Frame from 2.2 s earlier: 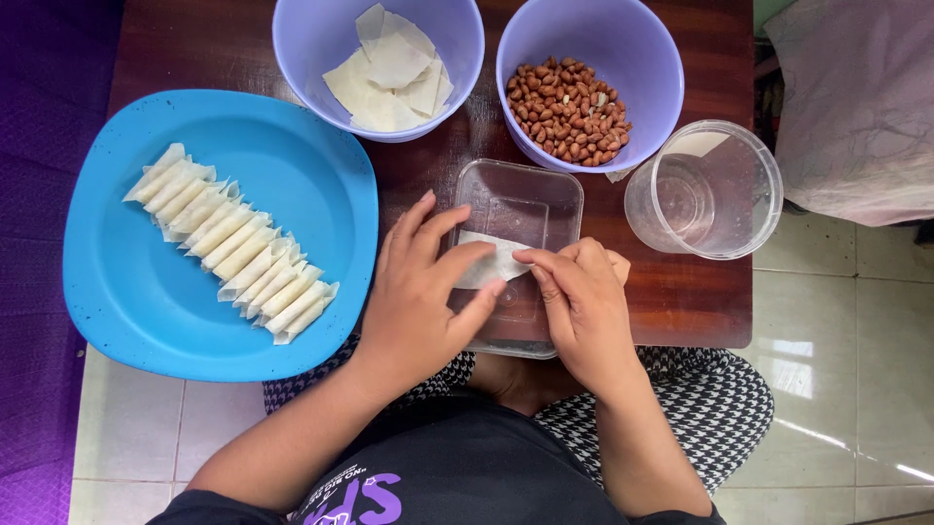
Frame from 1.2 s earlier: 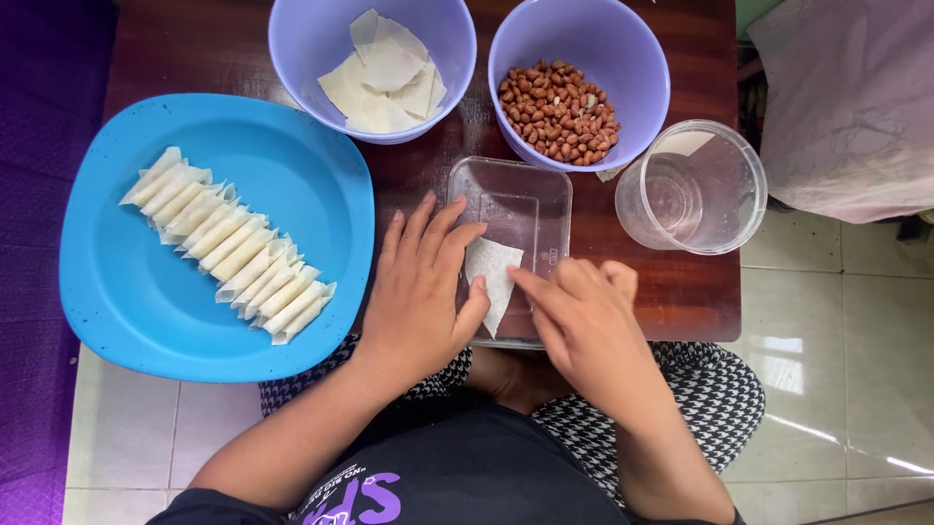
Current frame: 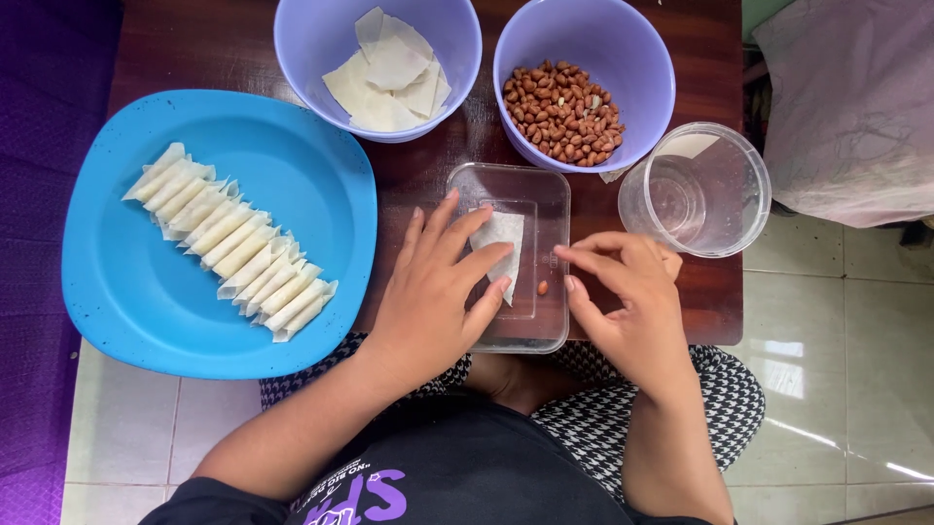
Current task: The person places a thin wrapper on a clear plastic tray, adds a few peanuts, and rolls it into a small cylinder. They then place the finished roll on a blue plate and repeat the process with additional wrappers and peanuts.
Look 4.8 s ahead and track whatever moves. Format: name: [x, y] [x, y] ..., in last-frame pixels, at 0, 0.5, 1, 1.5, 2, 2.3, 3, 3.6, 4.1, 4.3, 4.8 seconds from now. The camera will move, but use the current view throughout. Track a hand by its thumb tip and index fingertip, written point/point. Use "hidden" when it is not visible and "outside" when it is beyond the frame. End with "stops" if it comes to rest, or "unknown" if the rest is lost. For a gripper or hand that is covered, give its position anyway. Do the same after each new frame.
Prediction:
single reddish-brown peanut: [543, 287] [544, 276] [505, 281] [507, 285] [508, 281] [505, 279] hidden hidden hidden hidden hidden
left hand: [503, 282]/[507, 252] [498, 280]/[512, 254] [495, 288]/[497, 281] [500, 290]/[497, 283] [496, 288]/[495, 283] [497, 289]/[494, 284] [497, 279]/[491, 283] [500, 283]/[494, 278] [499, 282]/[490, 277] [498, 282]/[492, 277] [493, 286]/[495, 264]
right hand: [565, 282]/[555, 252] [542, 283]/[543, 269] [508, 283]/[509, 274] [515, 282]/[513, 277] [513, 296]/[510, 274] [513, 283]/[508, 271] [508, 285]/[503, 271] [511, 279]/[507, 272] [523, 282]/[523, 274] [514, 285]/[508, 275] [504, 286]/[508, 277]

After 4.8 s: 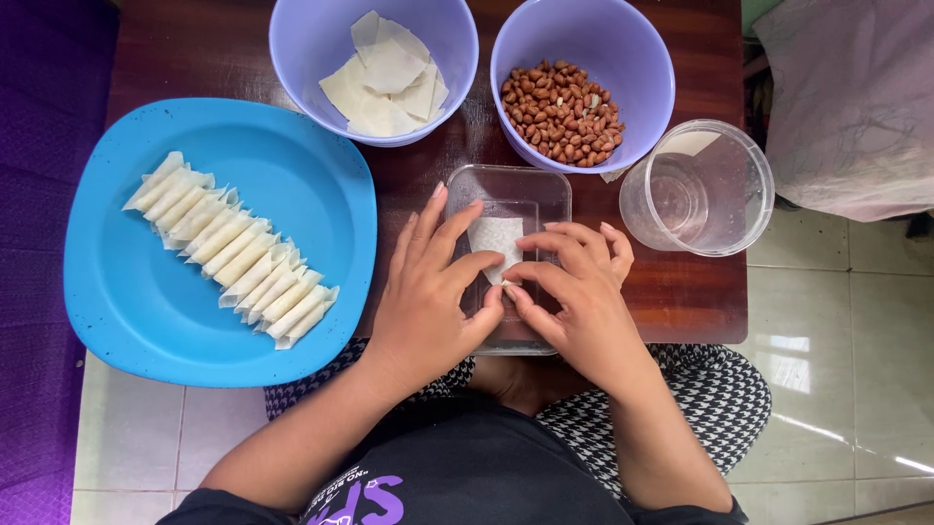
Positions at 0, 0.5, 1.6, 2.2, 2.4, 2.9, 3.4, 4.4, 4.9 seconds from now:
right hand: [506, 288]/[509, 279] [506, 294]/[509, 285] [508, 285]/[510, 278] [507, 272]/[509, 268] [506, 271]/[505, 267] [508, 277]/[502, 267] [505, 278]/[508, 267] [507, 273]/[507, 264] [508, 275]/[503, 256]

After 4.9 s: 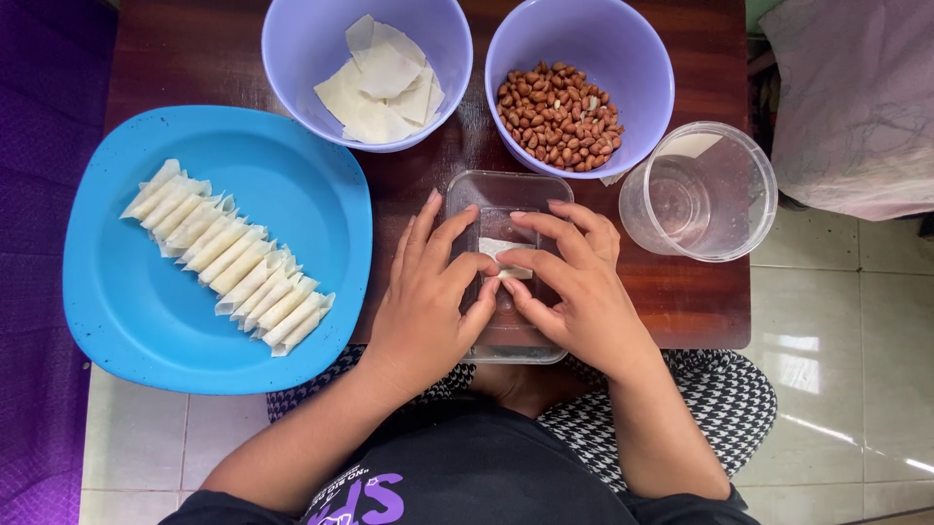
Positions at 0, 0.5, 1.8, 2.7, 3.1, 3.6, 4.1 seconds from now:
left hand: [493, 282]/[487, 276] [493, 289]/[486, 271] [494, 289]/[493, 275] [492, 283]/[484, 272] [490, 281]/[479, 276] [499, 290]/[505, 283] [506, 291]/[507, 277]
right hand: [505, 280]/[500, 262] [505, 279]/[502, 268] [507, 283]/[508, 273] [509, 283]/[511, 274] [512, 276]/[506, 266] [510, 283]/[504, 269] [594, 277]/[578, 245]

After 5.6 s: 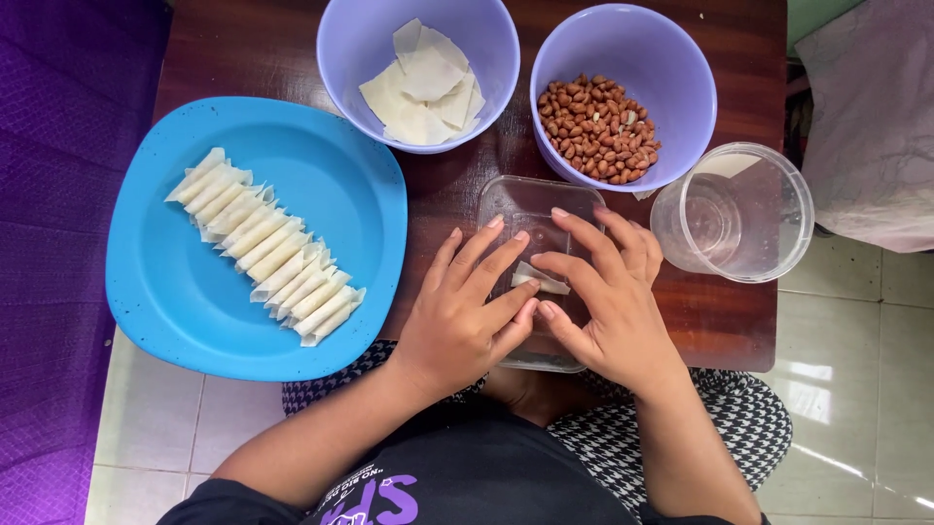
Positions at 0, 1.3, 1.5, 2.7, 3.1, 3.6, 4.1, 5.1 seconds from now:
thin white wrapper: [539, 279] [542, 285] [539, 284] [543, 293] [534, 339] [432, 397] [323, 394] [209, 214]
left hand: [531, 299]/[534, 287] [526, 288]/[518, 284] [527, 287]/[517, 282] [534, 301]/[528, 289] [549, 350]/[547, 336] [455, 406]/[435, 352] [327, 404]/[317, 378] [206, 224]/[197, 214]
right hand: [539, 302]/[538, 265] [537, 292]/[540, 275] [538, 292]/[538, 280] [549, 304]/[554, 267] [559, 351]/[550, 334] [456, 419]/[446, 395] [328, 404]/[311, 385] [215, 218]/[200, 208]

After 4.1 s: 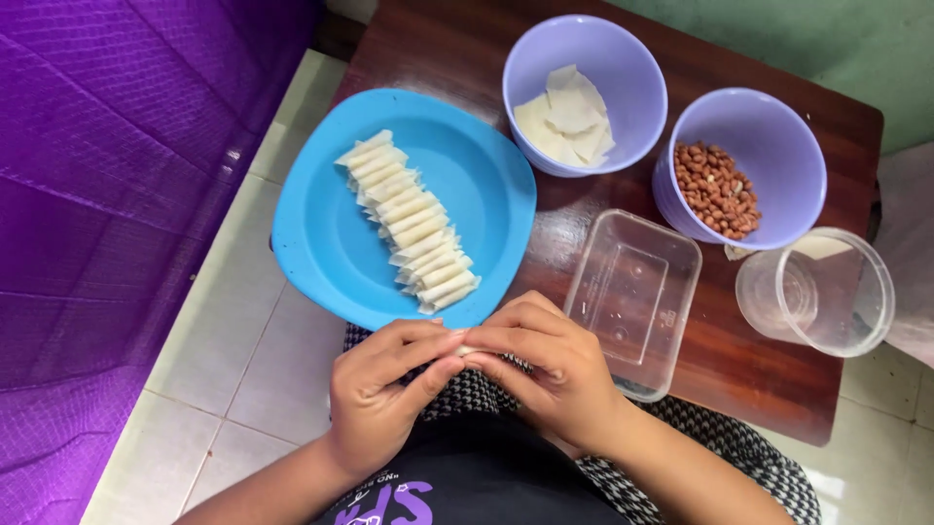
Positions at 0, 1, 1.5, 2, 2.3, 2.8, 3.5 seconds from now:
thin white wrapper: [464, 350] [395, 181] [394, 195] [395, 196] [417, 192] stops
left hand: [457, 362]/[457, 336] [389, 188]/[386, 178] [386, 191]/[390, 193] [389, 199]/[389, 197] [384, 187]/[382, 176] [524, 117]/[515, 118] [518, 123]/[525, 104]
right hand: [471, 359]/[460, 339] [396, 185]/[387, 174] [399, 189]/[403, 189] [398, 189]/[400, 190] [449, 189]/[438, 182] [560, 131]/[534, 121] [560, 140]/[560, 125]

